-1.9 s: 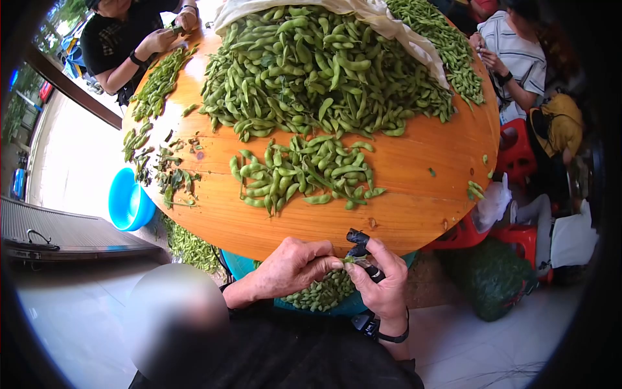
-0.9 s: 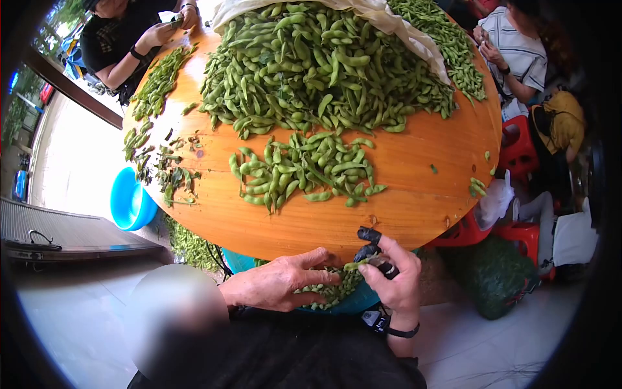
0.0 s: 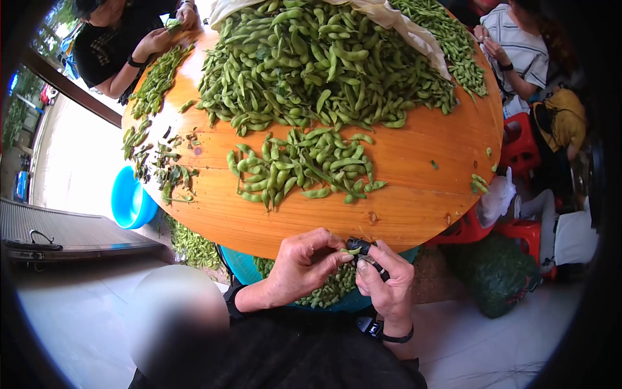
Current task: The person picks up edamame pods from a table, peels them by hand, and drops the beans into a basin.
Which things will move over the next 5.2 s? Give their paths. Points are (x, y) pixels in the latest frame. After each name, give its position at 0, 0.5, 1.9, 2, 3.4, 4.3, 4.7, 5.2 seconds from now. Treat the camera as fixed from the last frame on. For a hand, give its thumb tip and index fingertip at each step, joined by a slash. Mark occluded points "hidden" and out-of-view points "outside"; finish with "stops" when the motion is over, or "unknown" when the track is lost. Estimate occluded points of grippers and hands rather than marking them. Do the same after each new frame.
green edamame pod: (351, 252) (353, 261) (417, 283) (434, 284) hidden hidden hidden hidden
green edamame pod: (316, 194) (316, 194) (316, 194) (316, 194) (348, 257) (345, 236) (342, 238) (337, 234)
left hand: (347, 254)/(343, 252) (343, 259)/(341, 266) (328, 283)/(337, 280) (323, 257)/(333, 251) (339, 250)/(339, 253) (339, 231)/(353, 236) (338, 236)/(352, 224) (331, 236)/(346, 225)
right hand: (358, 265)/(354, 253) (357, 269)/(353, 259) (429, 287)/(431, 279) (447, 294)/(448, 286) (358, 260)/(356, 253) (360, 247)/(363, 238) (352, 248)/(355, 238) (349, 254)/(353, 245)

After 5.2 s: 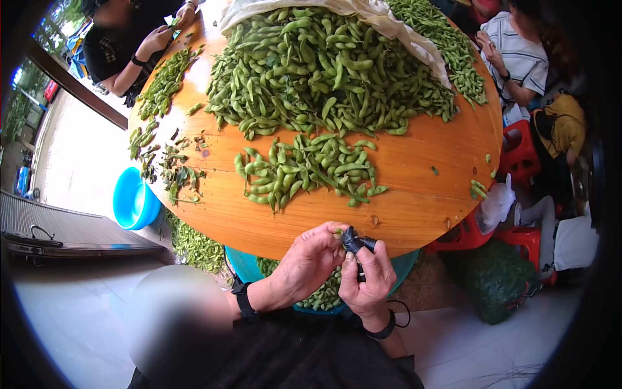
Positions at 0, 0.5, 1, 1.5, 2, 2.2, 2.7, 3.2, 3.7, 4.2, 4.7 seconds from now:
green edamame pod: (341, 235) (456, 255) hidden hidden hidden hidden hidden hidden hidden hidden hidden
thin green edamame stem: hidden hidden hidden hidden (383, 229) (407, 243) hidden hidden hidden hidden hidden
green edamame pod: hidden hidden hidden hidden hidden hidden (359, 201) (364, 229) (372, 235) (372, 238) (373, 255)
left hand: (335, 237)/(349, 227) (337, 282)/(355, 275) (314, 192)/(329, 179) (301, 186)/(308, 175) (339, 233)/(340, 233) (355, 248)/(362, 228) (354, 210)/(353, 200) (355, 240)/(351, 234) (360, 244)/(353, 240) (361, 246)/(356, 241) (360, 256)/(356, 254)
right hand: (352, 255)/(356, 246) (464, 268)/(469, 253) (457, 267)/(460, 255) (450, 268)/(452, 258) (362, 246)/(363, 229) (410, 237)/(407, 224) (440, 260)/(442, 247) (369, 241)/(369, 229) (379, 246)/(381, 235) (377, 247)/(381, 235) (382, 259)/(379, 244)

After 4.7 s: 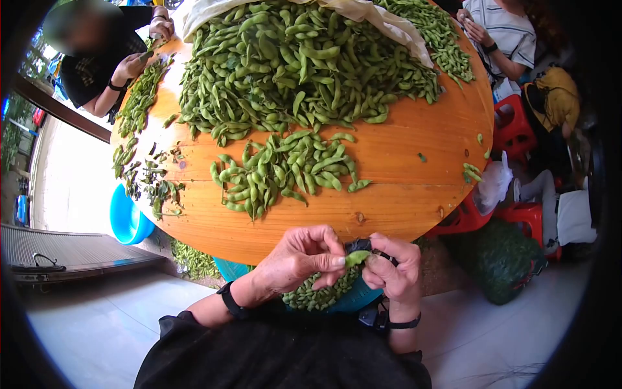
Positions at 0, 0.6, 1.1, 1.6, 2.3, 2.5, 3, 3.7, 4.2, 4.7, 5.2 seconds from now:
green edamame pod: (357, 257) (354, 252) (344, 250) (334, 244) hidden hidden hidden hidden hidden hidden hidden
green edamame pod: (294, 195) (294, 195) (294, 195) (294, 195) (319, 218) (326, 225) (343, 240) (352, 255) (340, 254) (334, 246) (347, 255)
left hand: (342, 259)/(338, 257) (344, 263)/(343, 241) (337, 240)/(336, 257) (327, 245)/(337, 252) (289, 223)/(302, 202) (280, 204)/(297, 188) (336, 252)/(335, 247) (340, 261)/(336, 261) (334, 258)/(334, 270) (331, 248)/(339, 254) (326, 265)/(340, 263)
right hand: (367, 259)/(362, 244) (358, 260)/(359, 250) (353, 259)/(353, 249) (344, 257)/(344, 248) (448, 275)/(452, 260) (434, 260)/(436, 244) (350, 253)/(343, 239) (358, 258)/(350, 252) (350, 261)/(350, 256) (345, 258)/(349, 248) (358, 260)/(360, 252)

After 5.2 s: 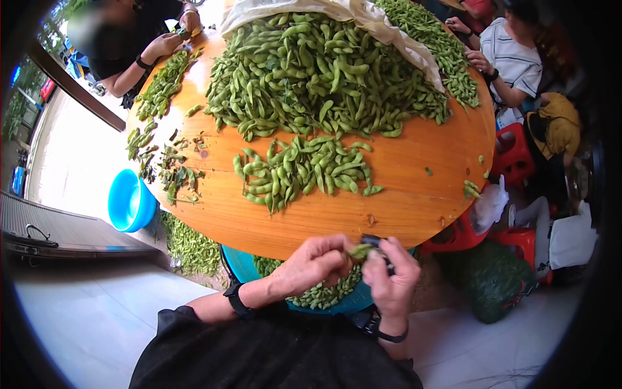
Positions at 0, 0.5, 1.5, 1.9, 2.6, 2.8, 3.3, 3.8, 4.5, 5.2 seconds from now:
green edamame pod: (373, 191) (377, 190) (358, 230) (355, 236) (360, 238) (357, 239) (359, 244) (359, 245) (357, 239) (386, 267)
left hand: (340, 259)/(354, 258) (368, 219)/(375, 202) (351, 235)/(348, 234) (347, 237)/(344, 241) (352, 246)/(352, 235) (360, 247)/(348, 241) (352, 230)/(354, 248) (352, 244)/(355, 245) (350, 236)/(355, 239) (376, 266)/(381, 262)
right hand: (370, 256)/(372, 249) (430, 260)/(430, 246) (363, 241)/(356, 229) (359, 241)/(353, 231) (364, 248)/(365, 235) (363, 248)/(366, 235) (371, 241)/(363, 237) (365, 245)/(371, 241) (365, 242)/(372, 235) (397, 267)/(394, 259)

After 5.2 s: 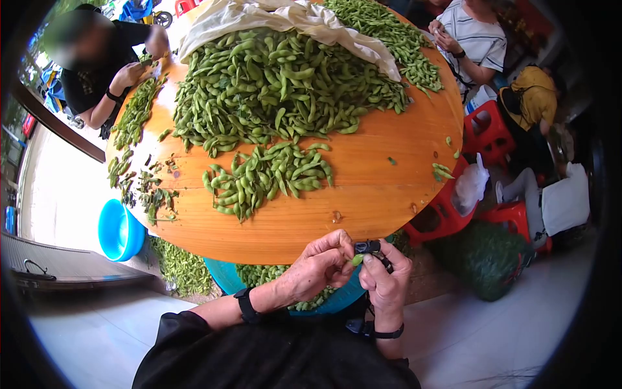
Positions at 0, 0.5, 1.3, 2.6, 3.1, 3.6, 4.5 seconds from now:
green edamame pod: hidden hidden hidden hidden (321, 223) (326, 237) (322, 239)
left hand: (345, 259)/(349, 254) (333, 224)/(370, 240) (346, 260)/(350, 255) (292, 203)/(296, 187) (315, 235)/(312, 228) (315, 240)/(311, 227) (313, 238)/(328, 230)
right hand: (366, 257)/(362, 250) (435, 258)/(446, 250) (358, 248)/(361, 232) (384, 236)/(386, 224) (326, 236)/(317, 223) (334, 244)/(326, 230) (328, 251)/(326, 239)

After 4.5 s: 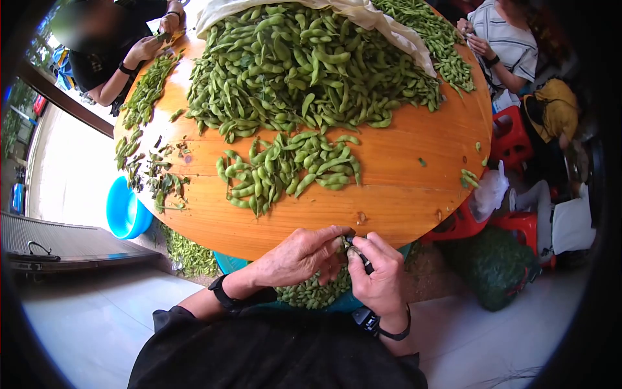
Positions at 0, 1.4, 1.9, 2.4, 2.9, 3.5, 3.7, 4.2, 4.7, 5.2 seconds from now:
green edamame pod: hidden hidden (337, 217) (341, 230) (345, 242) (331, 230) (330, 234) (331, 236) (349, 240) (363, 250)
left hand: (336, 243)/(351, 233) (316, 200)/(325, 180) (331, 229)/(329, 222) (329, 240)/(327, 237) (342, 250)/(343, 231) (325, 234)/(345, 221) (321, 237)/(344, 222) (320, 226)/(337, 210) (335, 242)/(340, 236) (332, 250)/(343, 244)
right hand: (350, 257)/(349, 244) (452, 262)/(458, 249) (361, 246)/(356, 232) (346, 243)/(338, 228) (350, 252)/(343, 241) (339, 246)/(342, 232) (337, 245)/(338, 229) (341, 242)/(343, 229) (354, 248)/(363, 233) (356, 253)/(366, 243)

